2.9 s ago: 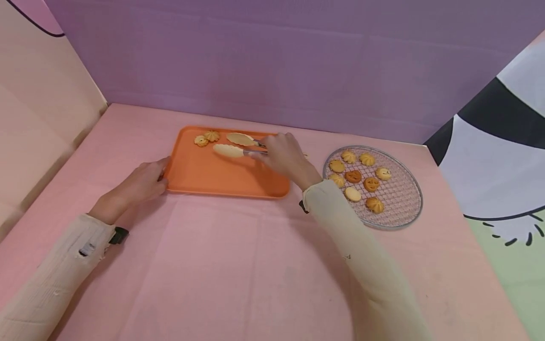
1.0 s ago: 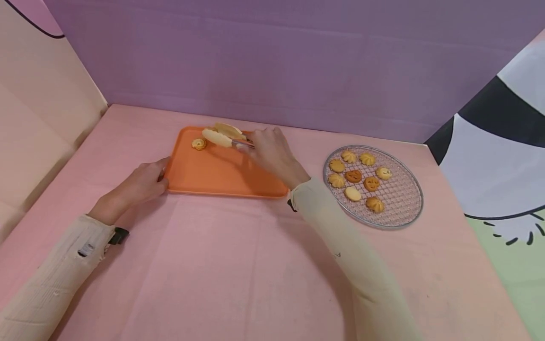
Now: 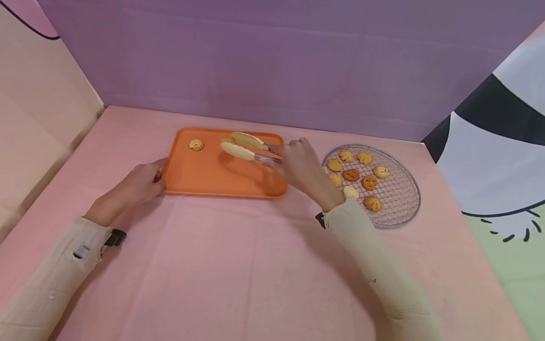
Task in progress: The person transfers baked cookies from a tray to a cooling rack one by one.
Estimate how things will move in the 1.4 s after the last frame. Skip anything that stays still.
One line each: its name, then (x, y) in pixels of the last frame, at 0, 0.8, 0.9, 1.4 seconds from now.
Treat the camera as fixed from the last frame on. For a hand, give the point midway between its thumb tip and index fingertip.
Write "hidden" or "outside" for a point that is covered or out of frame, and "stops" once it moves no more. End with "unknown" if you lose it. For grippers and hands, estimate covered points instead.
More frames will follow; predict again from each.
metal tongs with cream tips: (265, 153) (296, 169) (301, 171) (321, 180)
golden ridged cookie: (230, 142) (257, 153) (261, 155) (280, 162)
right hand: (276, 160) (308, 175) (313, 177) (332, 186)

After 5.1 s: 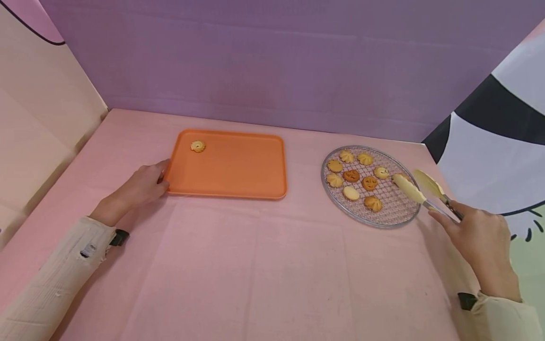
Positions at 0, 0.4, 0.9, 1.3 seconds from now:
metal tongs with cream tips: (438, 204) (435, 201) (420, 195) (402, 190)
right hand: (444, 207) (439, 204) (427, 200) (410, 193)

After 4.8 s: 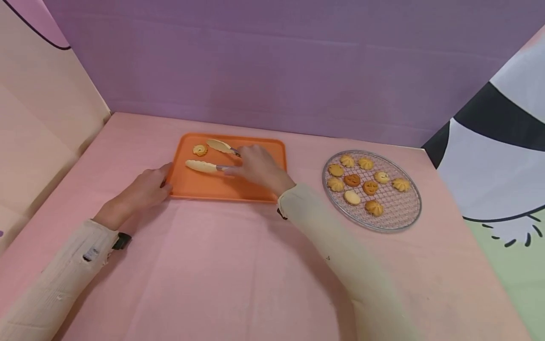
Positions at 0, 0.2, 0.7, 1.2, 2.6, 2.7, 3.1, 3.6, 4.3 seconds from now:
metal tongs with cream tips: (232, 161) (233, 157) (233, 154) (235, 153) (272, 161) (274, 161) (284, 166) (304, 174) (339, 187)
pale round swirl cookie: (199, 150) (199, 150) (200, 148) (203, 147) (236, 151) (238, 150) (246, 154) (265, 160) (299, 169)
right hand: (244, 169) (243, 164) (243, 159) (246, 157) (285, 165) (288, 166) (298, 170) (317, 179) (352, 191)

